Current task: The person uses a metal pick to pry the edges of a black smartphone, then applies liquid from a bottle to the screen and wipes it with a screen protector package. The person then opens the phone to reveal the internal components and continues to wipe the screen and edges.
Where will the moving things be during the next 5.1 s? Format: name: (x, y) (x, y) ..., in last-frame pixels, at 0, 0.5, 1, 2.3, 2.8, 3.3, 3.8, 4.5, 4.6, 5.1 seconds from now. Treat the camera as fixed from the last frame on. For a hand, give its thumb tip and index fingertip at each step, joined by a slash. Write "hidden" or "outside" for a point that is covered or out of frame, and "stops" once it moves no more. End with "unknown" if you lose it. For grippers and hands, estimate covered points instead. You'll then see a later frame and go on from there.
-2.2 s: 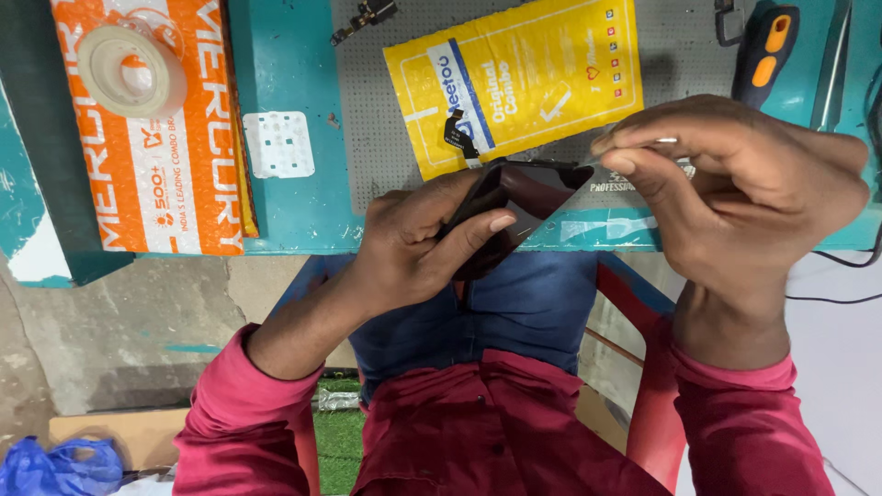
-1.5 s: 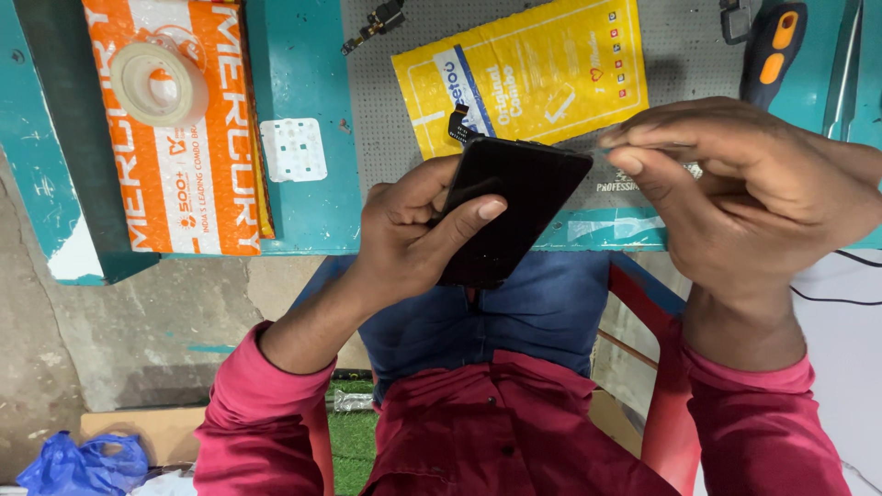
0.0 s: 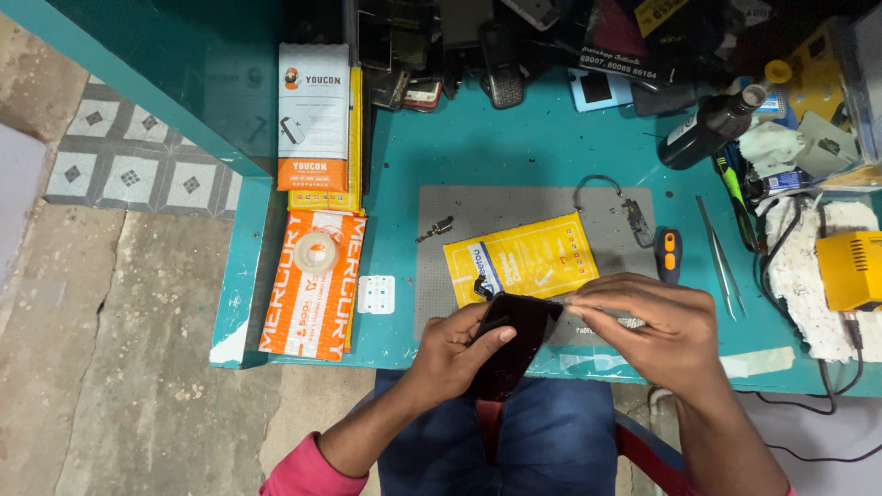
black smartphone: (513, 344) (512, 347) (505, 350) (502, 343) (510, 349) (510, 353) (511, 355) (509, 355) (507, 353) (495, 334)
thin metal pick blade: (586, 307) (585, 311) (575, 306) (547, 303) (555, 311) (560, 318) (562, 318) (565, 315) (563, 311) (599, 292)
left hand: (507, 334)/(511, 313) (506, 338)/(510, 314) (500, 342)/(501, 320) (493, 337)/(495, 309) (501, 351)/(500, 325) (502, 354)/(499, 329) (502, 352)/(501, 329) (501, 351)/(502, 327) (499, 346)/(498, 321) (481, 323)/(483, 304)
right hand: (575, 311)/(578, 295) (577, 309)/(579, 295) (576, 302)/(579, 293) (549, 310)/(552, 313) (558, 308)/(564, 307) (567, 307)/(574, 300) (570, 310)/(584, 298) (571, 308)/(581, 298) (575, 308)/(585, 298) (598, 285)/(605, 280)

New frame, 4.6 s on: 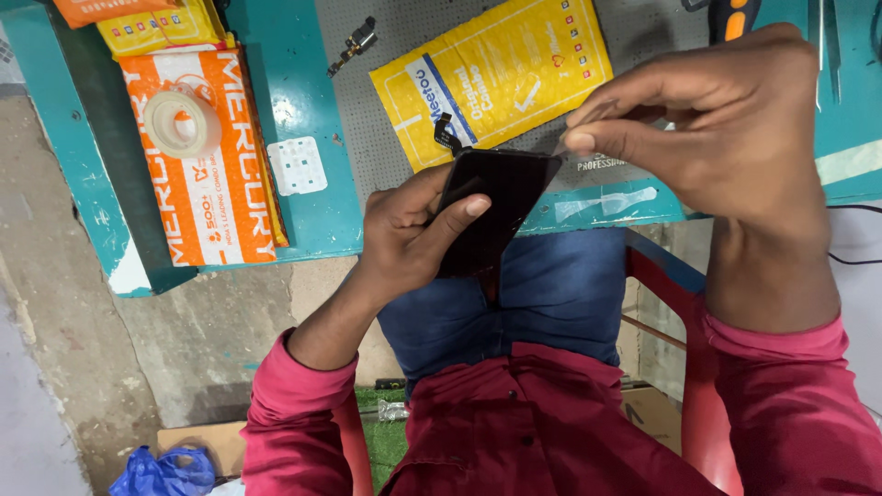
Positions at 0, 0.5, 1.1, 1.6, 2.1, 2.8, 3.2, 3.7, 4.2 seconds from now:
black smartphone: (493, 209) (472, 188) (467, 182) (461, 176) (472, 179) (435, 124) (548, 155) (561, 282) (509, 236)
thin metal pick blade: (568, 138) (628, 99) (592, 117) (576, 197) (563, 256) hidden hidden (587, 282) (653, 192)
left hand: (479, 203)/(475, 164) (447, 177)/(448, 145) (441, 165)/(441, 131) (398, 130)/(423, 114) (411, 145)/(427, 146) (400, 153)/(328, 80) (339, 137)/(434, 179) (553, 305)/(559, 264) (515, 258)/(541, 237)
right hand: (588, 129)/(605, 109) (627, 85)/(640, 72) (604, 108)/(610, 90) (582, 186)/(580, 162) (575, 264)/(546, 238) (539, 184)/(531, 168) (690, 133)/(684, 114) (600, 280)/(588, 253) (680, 185)/(696, 171)

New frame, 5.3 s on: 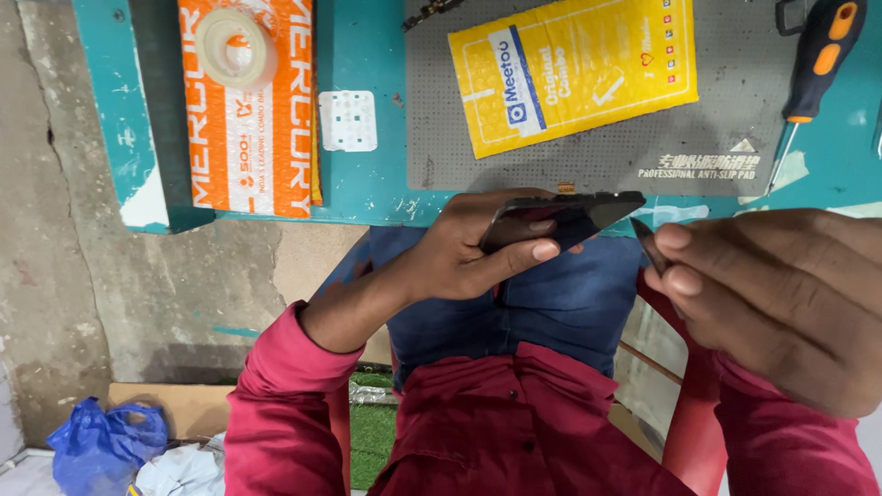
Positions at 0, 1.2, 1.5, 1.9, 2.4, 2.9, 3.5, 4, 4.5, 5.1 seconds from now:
thin metal pick blade: (649, 248) (639, 245) (638, 246) (644, 229) (641, 228) (619, 223) (635, 207) (630, 200) (618, 201) (604, 200)
left hand: (549, 249)/(570, 219) (548, 257)/(561, 241) (547, 260)/(560, 244) (546, 254)/(560, 218) (545, 255)/(556, 210) (549, 258)/(551, 232) (538, 253)/(548, 231) (543, 245)/(557, 222) (550, 245)/(548, 181) (556, 239)/(547, 174)
right hand: (642, 272)/(658, 267) (647, 287)/(655, 270) (652, 289)/(659, 270) (672, 265)/(676, 242) (688, 267)/(664, 223) (644, 253)/(647, 220) (679, 201)/(696, 185) (645, 203)/(647, 211) (619, 217)/(633, 214) (618, 203)/(619, 207)

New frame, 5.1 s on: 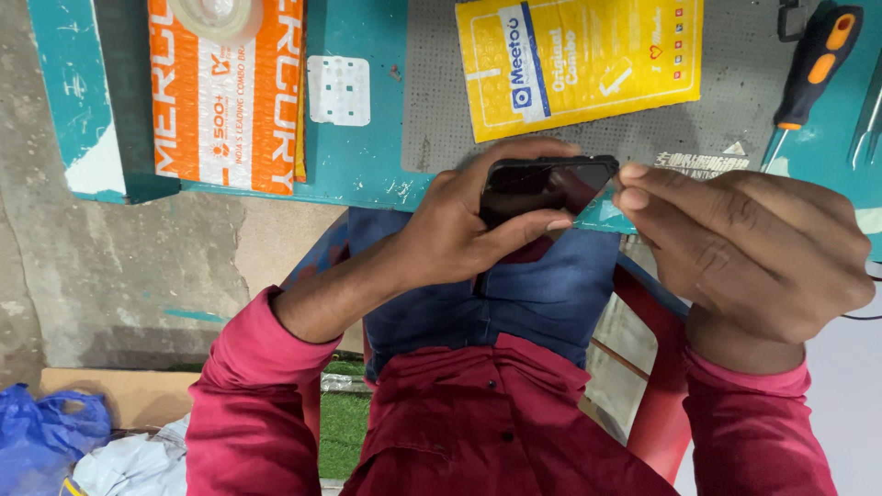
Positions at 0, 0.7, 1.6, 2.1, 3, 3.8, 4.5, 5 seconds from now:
black smartphone: (546, 196) (544, 203) (543, 209) (548, 215) (530, 207) (526, 209) (549, 222) (536, 222)
thin metal pick blade: (617, 185) (615, 200) (617, 206) (616, 206) (624, 176) (611, 165) (622, 220) (618, 203)
left hand: (558, 225)/(552, 156) (552, 230)/(567, 175) (549, 234)/(565, 182) (549, 238)/(566, 189) (541, 230)/(556, 176) (549, 216)/(566, 185) (552, 251)/(572, 200) (554, 236)/(565, 196)
right hand: (632, 188)/(634, 193) (623, 212)/(643, 215) (643, 202)/(659, 201) (637, 179)/(667, 158) (634, 168)/(650, 153) (624, 157)/(645, 148) (636, 227)/(652, 210) (624, 206)/(641, 194)

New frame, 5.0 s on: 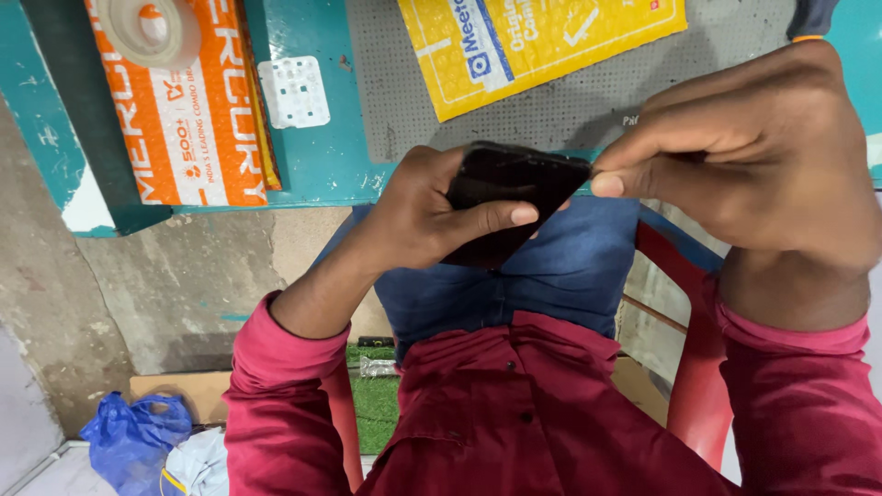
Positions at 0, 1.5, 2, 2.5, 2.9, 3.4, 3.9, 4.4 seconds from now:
black smartphone: (510, 203) (471, 187) (458, 165) (452, 165) (464, 160) (469, 166) stops
thin metal pick blade: (593, 171) (538, 137) (529, 96) (534, 91) (549, 97) (546, 113) (548, 127) (552, 129)
left hand: (530, 215)/(539, 171) (469, 152)/(491, 120) (438, 100)/(481, 93) (453, 110)/(482, 83) (469, 108)/(496, 77) (472, 114)/(505, 98) (466, 117)/(507, 102) (467, 122)/(506, 109)
right hand: (601, 172)/(615, 158) (541, 153)/(554, 135) outside outside outside outside outside outside

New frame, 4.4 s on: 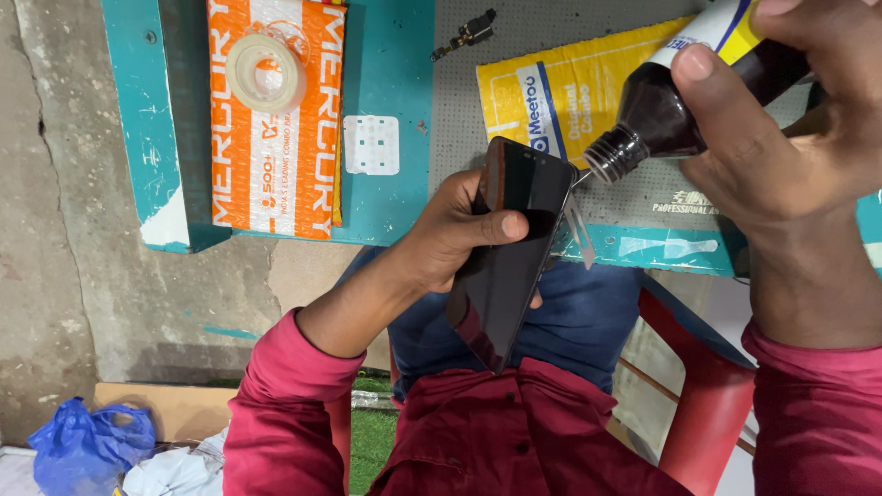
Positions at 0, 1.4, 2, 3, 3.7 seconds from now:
black smartphone: (510, 254) (524, 223) (526, 224) (529, 224) (524, 229)
thin metal pick blade: (579, 234) (608, 181) (609, 181) (610, 188) (610, 198)
dark brown bottle: (696, 83) (685, 72) (680, 79) (680, 101) (686, 97)
left hand: (516, 220)/(538, 207) (533, 193)/(537, 177) (534, 192)/(542, 172) (537, 197)/(541, 176) (532, 197)/(550, 169)
right hand: (711, 96)/(684, 65) (729, 73)/(682, 52) (716, 88)/(677, 69) (680, 113)/(661, 93) (691, 108)/(678, 83)

